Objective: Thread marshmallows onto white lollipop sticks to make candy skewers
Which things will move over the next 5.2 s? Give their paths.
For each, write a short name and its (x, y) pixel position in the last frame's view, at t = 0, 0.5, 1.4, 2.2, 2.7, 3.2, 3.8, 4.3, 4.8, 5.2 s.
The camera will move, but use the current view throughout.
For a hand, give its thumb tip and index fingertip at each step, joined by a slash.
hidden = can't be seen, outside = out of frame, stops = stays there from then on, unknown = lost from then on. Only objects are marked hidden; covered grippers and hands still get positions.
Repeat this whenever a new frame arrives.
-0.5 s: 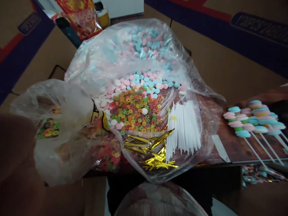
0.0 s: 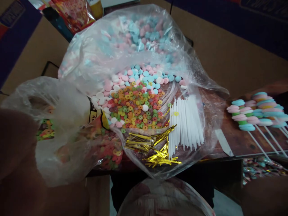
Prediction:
white lollipop stick: hidden (166, 161) (167, 123) (188, 119) (186, 120) (181, 124) (177, 124) (181, 114) stops
blue marshmallow: hidden (146, 113) (163, 117) (186, 113) (184, 114) (177, 118) (174, 120) (179, 109) stops
green candy ring: hidden hidden hidden hidden hidden (165, 107) (171, 115) (178, 104) stops

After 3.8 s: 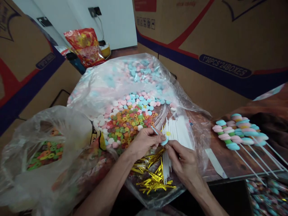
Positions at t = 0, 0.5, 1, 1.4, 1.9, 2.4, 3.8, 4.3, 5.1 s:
white lollipop stick: (167, 145) (171, 135) (171, 135) (172, 134) (170, 138) (165, 140) (170, 134) (168, 138) (170, 143)
blue marshmallow: (165, 141) (169, 131) (169, 130) (170, 130) (168, 133) (162, 136) (168, 129) (165, 133) (166, 139)
green candy ring: (161, 137) (168, 126) (167, 125) (167, 125) (165, 129) (159, 132) (167, 125) (162, 129) (163, 135)
pink and white marshmallow: hidden hidden hidden (154, 101) (153, 117) (152, 121) (165, 122) (160, 125) (159, 132)
left hand: (170, 138)/(163, 138) (152, 103)/(154, 103) (155, 102)/(155, 106) (155, 108)/(158, 104) (157, 118)/(157, 115) (152, 123)/(155, 116) (157, 113)/(160, 112) (154, 120)/(158, 117) (156, 126)/(156, 126)
right hand: (168, 147)/(164, 150) (173, 134)/(171, 142) (172, 134)/(170, 141) (173, 134)/(171, 141) (171, 138)/(170, 145) (165, 141)/(165, 146) (172, 133)/(171, 141) (168, 137)/(167, 143) (171, 143)/(171, 149)

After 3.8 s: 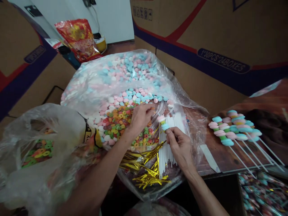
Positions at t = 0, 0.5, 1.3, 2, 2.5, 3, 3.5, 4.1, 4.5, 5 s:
white lollipop stick: (166, 131) (164, 135) (166, 140) (163, 140) (167, 140) (164, 141) (164, 141) (163, 140) (162, 140) (159, 143)
blue marshmallow: (165, 127) (161, 130) (162, 136) (160, 135) (164, 135) (162, 136) (161, 136) (160, 135) (159, 134) (157, 138)
green candy ring: (163, 122) (159, 126) (159, 132) (157, 131) (162, 131) (160, 132) (159, 132) (157, 131) (156, 131) (153, 135)
pink and white marshmallow: (161, 119) (156, 123) (156, 129) (154, 127) (159, 126) (157, 128) (156, 128) (155, 128) (153, 128) (150, 132)
orange candy ring: hidden hidden (150, 125) (150, 122) (157, 122) (154, 124) (153, 125) (152, 125) (150, 125) (146, 128)
left hand: (153, 110)/(157, 109) (151, 117)/(155, 114) (153, 124)/(152, 123) (149, 118)/(148, 117) (147, 131)/(148, 131) (31, 210)/(39, 199) (57, 197)/(71, 184) unknown
right hand: (168, 130)/(168, 138) (164, 135)/(163, 140) (167, 140)/(167, 146) (163, 140)/(162, 147) (165, 141)/(167, 145) (163, 142)/(165, 143) (162, 142)/(163, 143) (162, 140)/(161, 143) (162, 140)/(160, 143) (159, 144)/(157, 145)

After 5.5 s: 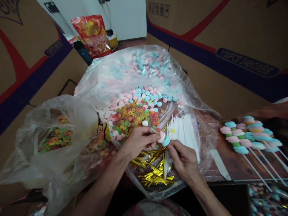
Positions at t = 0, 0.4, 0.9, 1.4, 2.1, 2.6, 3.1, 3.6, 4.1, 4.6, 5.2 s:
white lollipop stick: (169, 145) (178, 136) (176, 136) (178, 135) (182, 136) (183, 148) (176, 146) (173, 143) (169, 141) (172, 136) (262, 149)
blue marshmallow: (166, 142) (176, 131) (174, 131) (175, 130) (180, 131) (180, 143) (173, 141) (170, 138) (166, 136) (169, 131) (258, 140)
green candy ring: (164, 139) (175, 127) (172, 128) (174, 127) (179, 127) (177, 139) (170, 137) (169, 135) (165, 132) (167, 128) hidden
pink and white marshmallow: (161, 137) (173, 124) (170, 124) (171, 123) (177, 123) (174, 135) (167, 133) (166, 132) (164, 130) (166, 125) (256, 133)
orange candy ring: (158, 131) (171, 120) (168, 120) (169, 119) (175, 119) (172, 131) (165, 130) (164, 129) hidden hidden hidden
blue marshmallow: hidden hidden hidden (166, 100) (165, 126) (163, 125) (161, 123) (162, 124) (162, 124) (163, 119) (255, 124)
left hand: (162, 135)/(157, 138) (158, 109)/(161, 113) (158, 106)/(161, 104) (163, 106)/(166, 104) (164, 124)/(164, 126) (161, 127)/(164, 120) (161, 126)/(163, 118) (159, 126)/(164, 121) (160, 125)/(163, 120) (164, 121)/(162, 114) (147, 113)/(149, 110)
right hand: (168, 145)/(165, 148) (178, 135)/(175, 143) (177, 136)/(175, 143) (178, 135)/(175, 141) (182, 135)/(179, 142) (183, 149)/(181, 154) (176, 146)/(174, 152) (173, 142)/(175, 153) (169, 139)/(169, 149) (174, 135)/(170, 143) (258, 145)/(256, 145)

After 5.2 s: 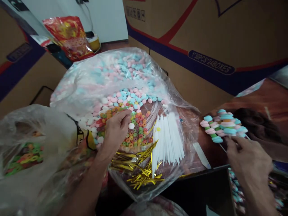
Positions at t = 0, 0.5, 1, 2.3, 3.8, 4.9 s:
white lollipop stick: hidden hidden (163, 130) (165, 132) (153, 138) (164, 129)
pink and blue marshmallow: hidden hidden hidden (148, 110) (146, 127) (162, 123)
left hand: (131, 117)/(134, 113) (136, 108)/(139, 110) (137, 107)/(140, 106) (147, 111)/(151, 109) (146, 128)/(150, 124) (147, 112)/(148, 114)
right hand: (229, 135)/(229, 135) (163, 137)/(162, 137) (162, 134)/(163, 138) (166, 135)/(164, 139) (155, 141)/(149, 142) (163, 129)/(159, 131)

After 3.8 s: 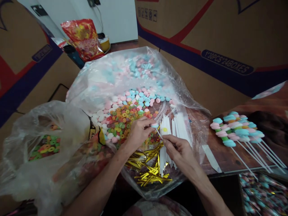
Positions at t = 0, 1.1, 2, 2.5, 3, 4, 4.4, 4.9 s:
white lollipop stick: (161, 137) (172, 128) (166, 129) (165, 130) (165, 129) (171, 126) stops
pink and blue marshmallow: (154, 125) (170, 123) (163, 124) (162, 125) (162, 124) (169, 121) stops
red-orange candy ring: hidden hidden (157, 114) (156, 115) (158, 118) (168, 116) stops
left hand: (154, 127)/(158, 123) (155, 111)/(156, 112) (159, 114)/(160, 112) (158, 117)/(158, 114) (159, 115)/(159, 115) (149, 99)/(151, 98) (148, 99)/(152, 100) (151, 100)/(153, 99)
right hand: (163, 140)/(157, 140) (172, 128)/(167, 130) (167, 131)/(162, 130) (167, 133)/(163, 132) (166, 131)/(162, 134) (172, 127)/(169, 132) stops

